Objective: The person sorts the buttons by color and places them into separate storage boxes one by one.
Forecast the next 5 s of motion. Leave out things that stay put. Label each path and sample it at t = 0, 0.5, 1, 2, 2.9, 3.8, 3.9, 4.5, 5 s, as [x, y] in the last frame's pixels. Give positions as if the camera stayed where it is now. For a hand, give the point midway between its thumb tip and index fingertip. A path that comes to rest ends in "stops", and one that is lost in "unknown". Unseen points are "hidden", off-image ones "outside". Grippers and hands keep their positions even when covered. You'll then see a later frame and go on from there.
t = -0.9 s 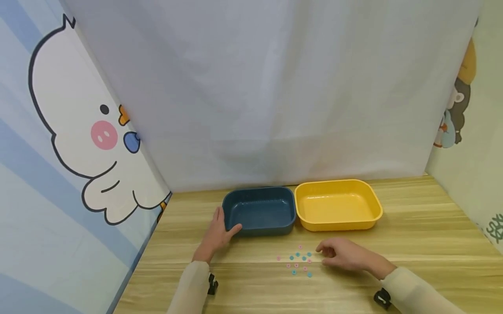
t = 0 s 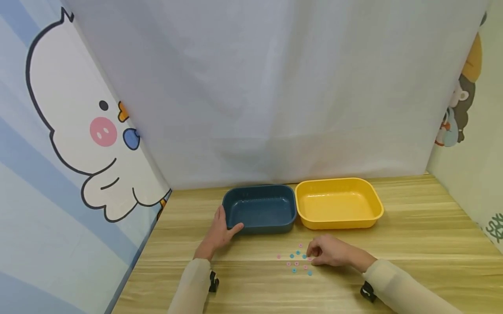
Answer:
small pink button: [310, 259] [310, 259] [311, 261] [314, 241] [299, 213] [286, 204] [285, 204] [283, 201] [285, 209]
right hand: [303, 254] [304, 255] [305, 256] [309, 237] [294, 211] [280, 202] [280, 200] [277, 198] [278, 194]

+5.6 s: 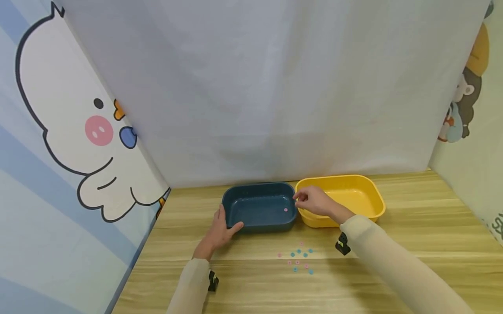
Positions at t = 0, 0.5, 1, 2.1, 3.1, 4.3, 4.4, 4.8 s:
small pink button: [301, 243] [301, 243] [301, 243] [300, 244] [301, 243] [299, 235] [298, 233] [295, 219]
right hand: [289, 200] [294, 219] [298, 237] [294, 239] [295, 239] [294, 231] [292, 229] [289, 217]

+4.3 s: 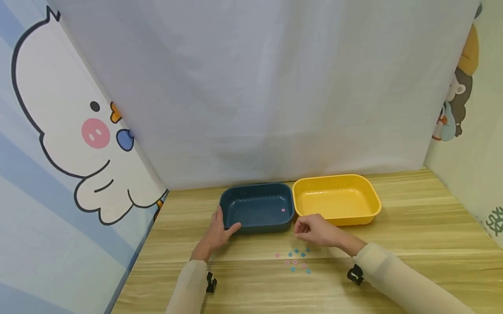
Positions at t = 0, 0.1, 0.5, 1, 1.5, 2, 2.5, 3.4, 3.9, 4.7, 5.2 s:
small pink button: [296, 235] [295, 233] [292, 219] [288, 211] [282, 208] [279, 208] [277, 206] [276, 205] [275, 217] stops
right hand: [291, 231] [289, 229] [286, 217] [283, 208] [277, 206] [274, 205] [272, 203] [270, 201] [275, 204] [292, 235] [297, 249]

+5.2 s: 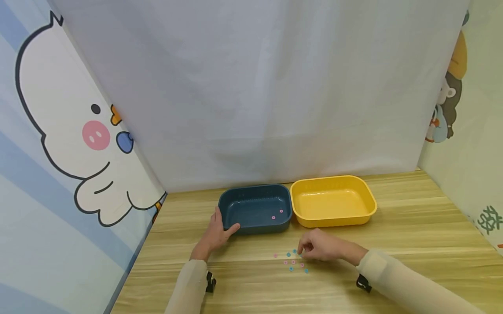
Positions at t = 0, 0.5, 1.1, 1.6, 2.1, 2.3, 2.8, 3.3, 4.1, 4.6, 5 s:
small pink button: [303, 266] [303, 266] [303, 266] [302, 265] [302, 265] [302, 265] [305, 262] [308, 251] [300, 235] [292, 223] [287, 214]
right hand: [295, 249] [295, 256] [293, 259] [295, 259] [296, 260] [297, 260] [301, 257] [304, 247] [294, 232] [286, 220] [281, 212]

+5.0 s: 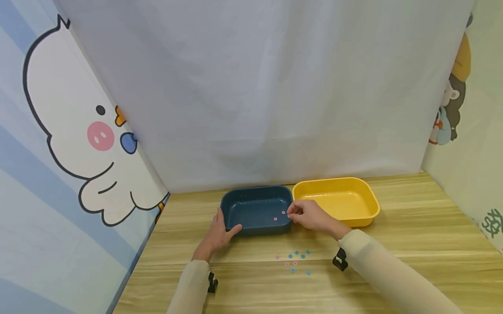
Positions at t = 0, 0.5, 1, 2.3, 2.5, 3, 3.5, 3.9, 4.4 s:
small pink button: [289, 215] [285, 212] [283, 210] [282, 208] [285, 219] stops
right hand: [283, 213] [280, 210] [279, 209] [276, 204] [277, 204] [282, 209] [286, 227] [289, 241] [290, 255]

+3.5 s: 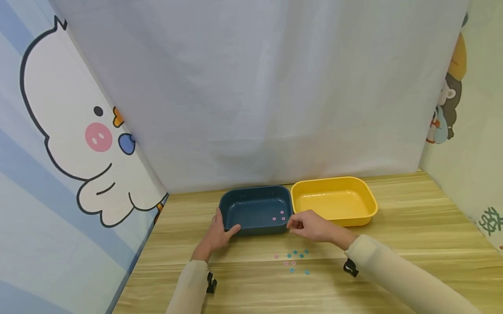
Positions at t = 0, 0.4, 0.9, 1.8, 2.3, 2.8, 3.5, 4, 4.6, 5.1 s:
small pink button: [294, 263] [294, 263] [294, 263] [293, 263] [293, 263] [294, 262] [296, 242] [291, 226] [286, 212] [282, 209]
right hand: [284, 227] [288, 241] [288, 254] [286, 257] [288, 257] [291, 257] [291, 238] [286, 224] [280, 209] [276, 207]

